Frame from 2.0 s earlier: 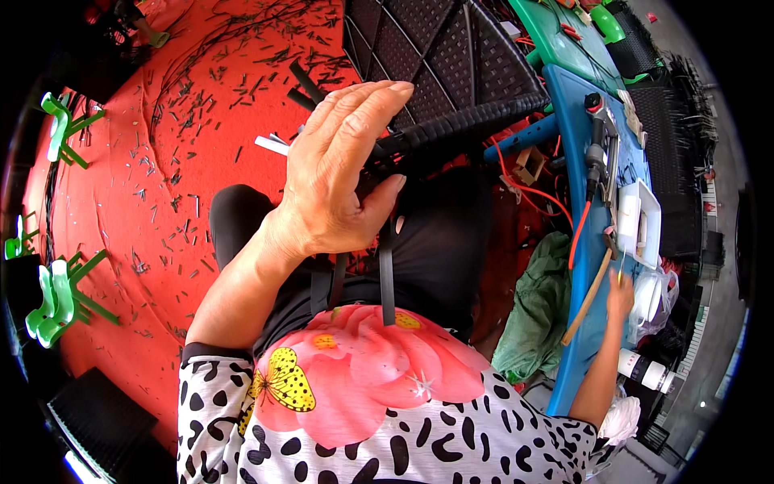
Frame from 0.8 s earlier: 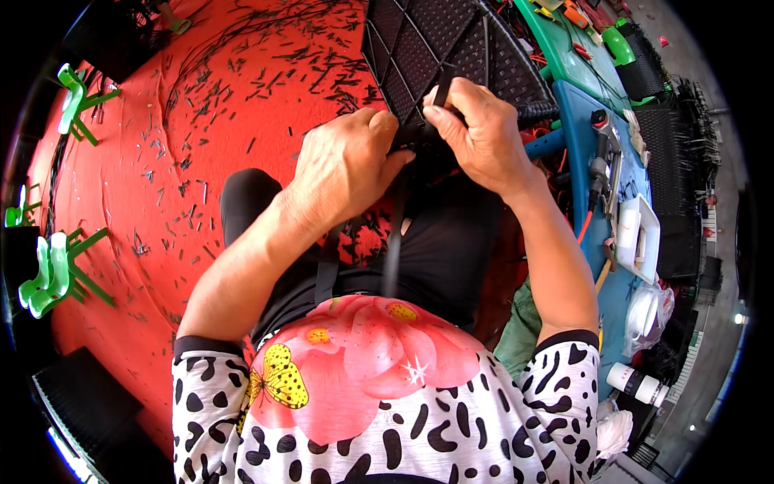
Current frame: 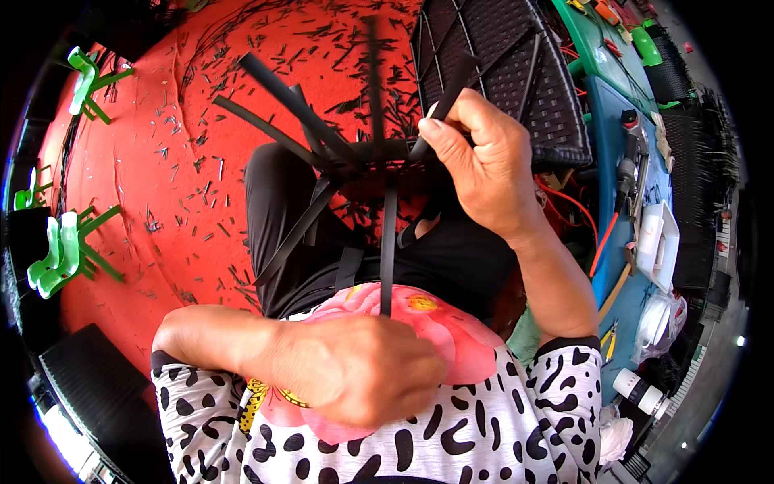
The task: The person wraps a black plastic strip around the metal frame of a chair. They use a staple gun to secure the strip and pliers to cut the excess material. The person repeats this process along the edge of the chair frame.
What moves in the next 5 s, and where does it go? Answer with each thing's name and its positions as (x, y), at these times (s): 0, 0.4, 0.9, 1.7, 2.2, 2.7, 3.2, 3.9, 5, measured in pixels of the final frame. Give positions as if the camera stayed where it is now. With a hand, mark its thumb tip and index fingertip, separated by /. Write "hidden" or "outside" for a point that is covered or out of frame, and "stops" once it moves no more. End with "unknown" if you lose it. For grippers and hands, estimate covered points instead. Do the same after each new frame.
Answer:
black woven chair frame: (484, 91) (477, 90) (500, 81) (457, 89) (464, 103) (460, 85) (462, 90) (458, 86) (459, 92)
black plastic strip: (445, 103) (446, 98) (466, 95) (482, 114) (400, 93) (389, 118) (396, 121) (399, 133) (412, 164)
left hand: (391, 402)/(411, 384) (430, 241)/(441, 222) (425, 210)/(455, 186) (416, 173)/(390, 147) (411, 173)/(391, 145) (384, 178)/(408, 133) (382, 174)/(403, 134) (388, 183)/(406, 137) (388, 180)/(389, 144)
right hand: (425, 117)/(432, 126) (427, 115)/(435, 118) (434, 113)/(445, 110) (455, 133)/(461, 153) (370, 55)/(418, 71) (371, 114)/(410, 110) (411, 121)/(387, 117) (405, 140)/(385, 138) (425, 180)/(447, 176)

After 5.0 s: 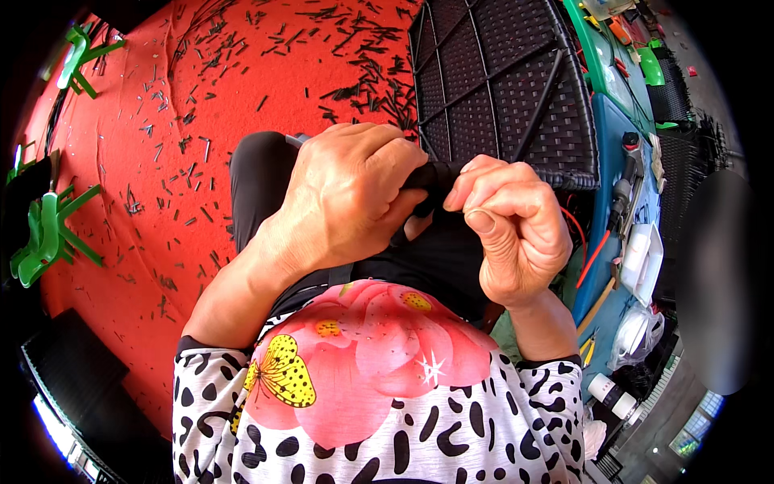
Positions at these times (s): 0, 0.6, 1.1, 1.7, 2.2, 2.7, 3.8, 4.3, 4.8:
black woven chair frame: (496, 115) (479, 100) (491, 104) (505, 112) (513, 118) (515, 118) (479, 113) (512, 113) (516, 142)
black plastic strip: (450, 194) (426, 147) (424, 143) (425, 147) (438, 146) (438, 148) hidden hidden hidden
left hand: (408, 196)/(417, 161) (408, 197)/(406, 160) (411, 198)/(421, 158) (418, 201)/(428, 165) (422, 197)/(435, 163) (413, 195)/(432, 165) (411, 207)/(435, 161) (410, 196)/(434, 159) (407, 185)/(427, 159)
right hand: (463, 213)/(485, 211) (404, 116)/(429, 120) (406, 121)/(416, 122) (452, 165)/(417, 138) (448, 186)/(437, 131) (448, 194)/(449, 129) (448, 215)/(447, 174) (450, 202)/(434, 174) (501, 184)/(531, 148)

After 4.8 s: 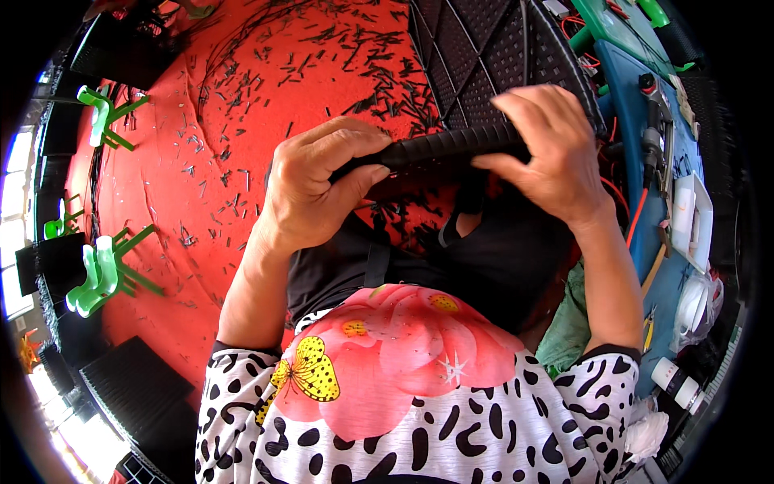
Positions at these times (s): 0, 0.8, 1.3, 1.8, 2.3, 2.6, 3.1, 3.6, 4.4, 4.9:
black woven chair frame: (478, 103) (554, 89) (561, 82) (563, 55) (539, 74) (530, 79) (532, 74) (531, 74) (514, 82) (538, 126)
grey pneumatic staple gun: (654, 127) (654, 127) (654, 127) (660, 126) (723, 155) (682, 159) (541, 208) (532, 209) (604, 177) (706, 153)
left hand: (378, 172)/(384, 144) (445, 81)/(446, 66) (456, 85)/(459, 70) (472, 104)/(470, 82) (472, 96)/(482, 72) (468, 95)/(480, 69) (463, 99)/(470, 41) (461, 98)/(463, 35) (450, 98)/(449, 33) (337, 189)/(353, 119)
right hand: (484, 152)/(501, 105) (655, 278)/(667, 279) (657, 280)/(671, 282) (644, 123)/(654, 137) (712, 157)/(714, 140) (649, 164)/(655, 140) (536, 228)/(517, 219) (536, 233)/(516, 215) (556, 214)/(563, 177) (694, 132)/(697, 135)

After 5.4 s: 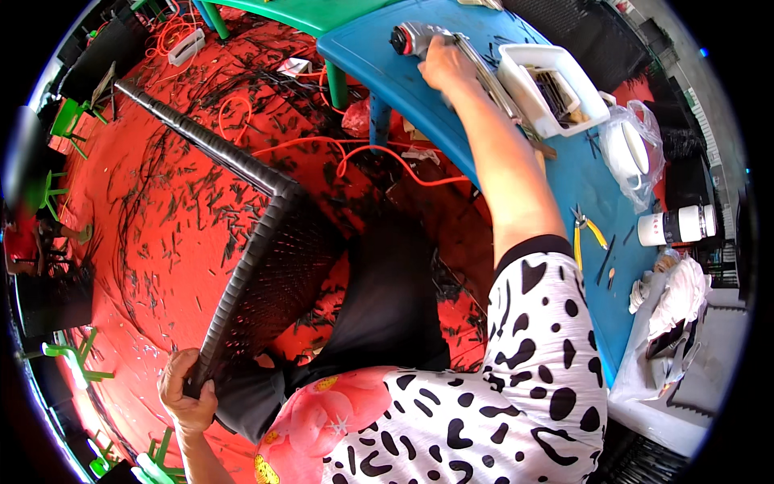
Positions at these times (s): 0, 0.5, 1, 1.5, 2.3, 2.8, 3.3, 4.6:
black woven chair frame: (266, 236) (249, 263) (185, 326) (176, 348) (171, 373) (161, 368) (157, 368) (170, 355)
grey pneumatic staple gun: (445, 51) (426, 61) stops
yellow-handled pliers: (585, 234) (585, 234) (542, 181) (241, 334) (396, 188) (562, 214) (548, 233) (548, 233)
black plastic strip: hidden hidden (190, 346) (196, 367) hidden hidden hidden hidden
black plastic strip: hidden hidden hidden hidden hidden hidden (208, 376) (160, 341)
left hand: (205, 385)/(190, 355) (207, 379)/(187, 338) (219, 370)/(165, 344) (214, 375)/(163, 370) (209, 393)/(160, 391) (210, 429)/(193, 440) (221, 456)/(215, 463) (216, 370)/(195, 374)
right hand: (427, 62)/(438, 47) (579, 239)/(594, 218) (564, 187)/(550, 157) (297, 324)/(228, 302) (431, 207)/(416, 158) (542, 181)/(555, 153) (212, 393)/(202, 381) (172, 361)/(188, 360)

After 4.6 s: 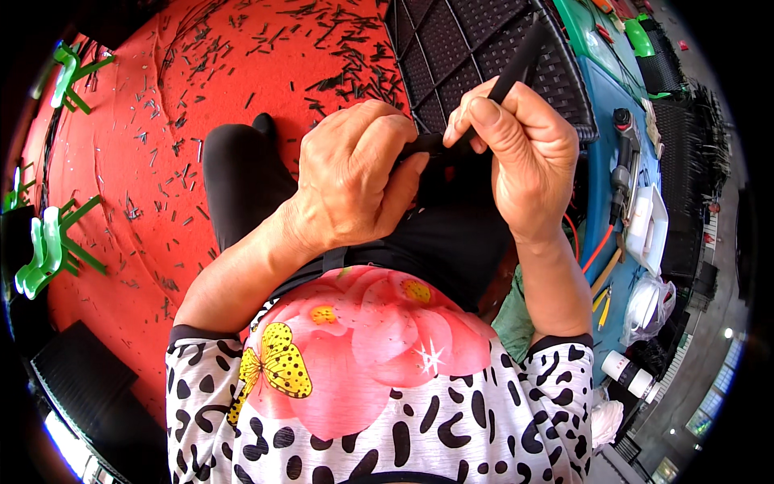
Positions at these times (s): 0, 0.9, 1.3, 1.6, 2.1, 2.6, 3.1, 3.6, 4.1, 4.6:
black woven chair frame: (472, 97) (464, 90) (471, 91) (469, 77) (475, 85) (481, 91) (480, 93) (479, 92) (472, 86) (481, 98)
black plastic strip: (505, 82) (525, 68) (415, 82) (407, 110) (390, 103) (416, 120) (415, 116) (417, 127) (448, 140) (505, 169)
left hand: (417, 162)/(409, 139) (417, 162)/(413, 139) (410, 164)/(404, 142) (412, 165)/(409, 142) (409, 168)/(432, 130) stops
right hand: (476, 105)/(460, 124) (494, 91)/(487, 120) (395, 44)/(435, 56) (375, 90)/(414, 89) (394, 115)/(401, 116) (424, 106)/(405, 106) (419, 107)/(401, 108) (418, 138)/(404, 143) (450, 174)/(452, 136) (475, 171)/(490, 164)

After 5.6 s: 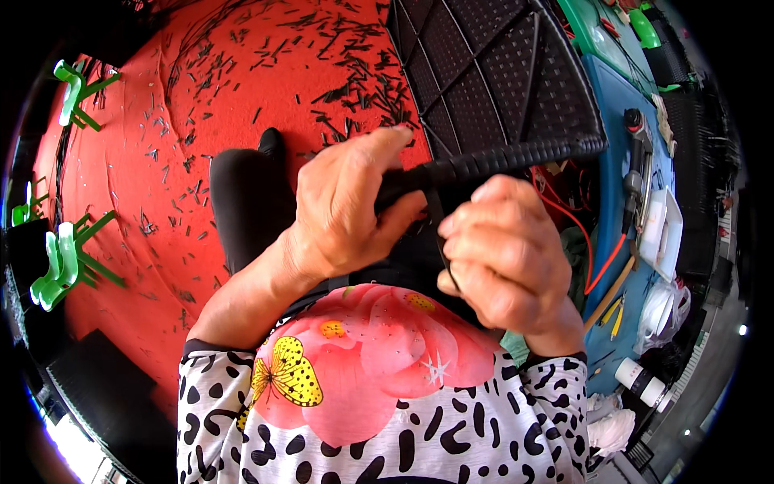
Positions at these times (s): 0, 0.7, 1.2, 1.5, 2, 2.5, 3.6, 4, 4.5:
black woven chair frame: (484, 109) (437, 78) (440, 92) (440, 96) (457, 84) (489, 79) (480, 103) (485, 104) (468, 93)
black plastic strip: (440, 230) (466, 237) (449, 223) (444, 219) (440, 236) (436, 237) (519, 195) (567, 170) (522, 105)
left hand: (414, 198)/(408, 134) (426, 202)/(403, 147) (412, 211)/(406, 175) (410, 212)/(401, 180) (428, 210)/(387, 142) (419, 199)/(374, 110) (422, 189)/(395, 128) (420, 197)/(408, 165) (424, 191)/(397, 172)
right hand: (431, 277)/(459, 270) (478, 241)/(502, 162) (446, 231)/(429, 163) (449, 228)/(435, 159) (456, 213)/(426, 141) (407, 171)/(396, 150) (484, 222)/(492, 137) (516, 181)/(494, 179) (457, 142)/(455, 150)

